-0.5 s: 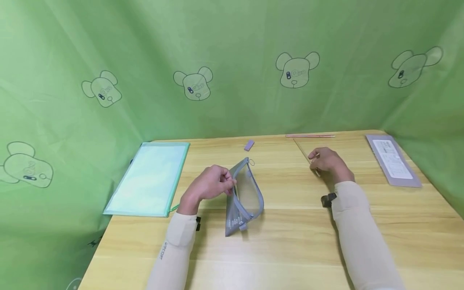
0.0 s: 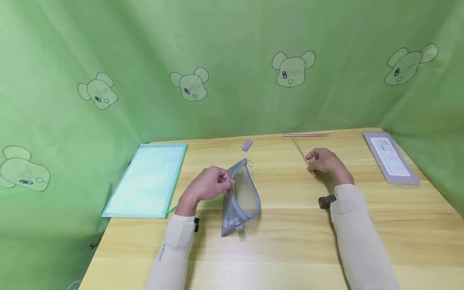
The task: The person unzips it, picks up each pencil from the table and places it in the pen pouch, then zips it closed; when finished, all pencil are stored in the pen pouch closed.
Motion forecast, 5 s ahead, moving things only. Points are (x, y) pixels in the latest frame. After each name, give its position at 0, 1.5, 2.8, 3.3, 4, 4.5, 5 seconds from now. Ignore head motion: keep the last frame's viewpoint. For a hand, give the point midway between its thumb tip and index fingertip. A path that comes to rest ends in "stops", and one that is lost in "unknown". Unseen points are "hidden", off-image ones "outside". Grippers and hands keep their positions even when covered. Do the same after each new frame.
yellow pencil: (304, 158) (274, 161) hidden hidden hidden hidden hidden
red pencil: (308, 135) (308, 135) (308, 135) (308, 135) (307, 136) (305, 141) (295, 159)
right hand: (318, 163) (295, 168) (265, 172) (308, 144) (327, 142) (326, 144) (316, 163)

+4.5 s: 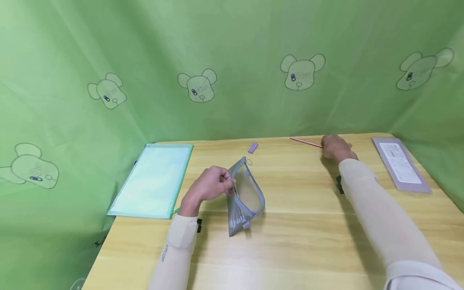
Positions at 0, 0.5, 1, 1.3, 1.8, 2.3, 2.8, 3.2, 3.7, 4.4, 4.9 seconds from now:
gray mesh pen pouch: (245, 197) (244, 198) (244, 198) (244, 199) (244, 199) (243, 198) (242, 195) (242, 194) (252, 198) (254, 190) (264, 192)
red pencil: (312, 144) (302, 163) (291, 171) (291, 171) (285, 173) (280, 174) (272, 180) (273, 176) (262, 186) hidden hidden
left hand: (245, 185) (246, 185) (246, 186) (247, 186) (247, 187) (246, 186) (244, 183) (244, 182) (252, 185) (252, 178) (244, 176)
right hand: (334, 147) (323, 167) (304, 175) (306, 174) (298, 177) (293, 178) (286, 183) (291, 181) (277, 188) (280, 179) (288, 182)

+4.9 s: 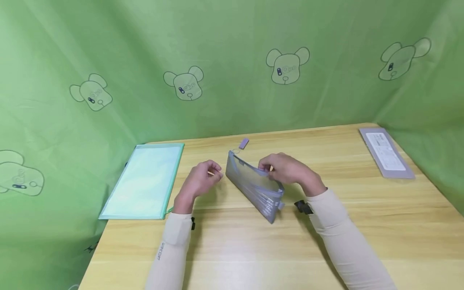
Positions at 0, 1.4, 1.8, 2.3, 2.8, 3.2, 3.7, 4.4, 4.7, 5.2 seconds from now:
gray mesh pen pouch: (254, 187) (266, 171) (266, 172) (266, 176) (262, 175) (262, 176) (254, 179) (254, 180) (252, 183) (295, 178)
left hand: (235, 172) (251, 170) (252, 172) (250, 175) (246, 176) (245, 177) (236, 178) (231, 181) (231, 182) (230, 176)
right hand: (278, 176) (253, 165) (253, 168) (257, 167) (255, 172) (258, 169) (276, 166) (306, 160) (275, 167) (314, 170)

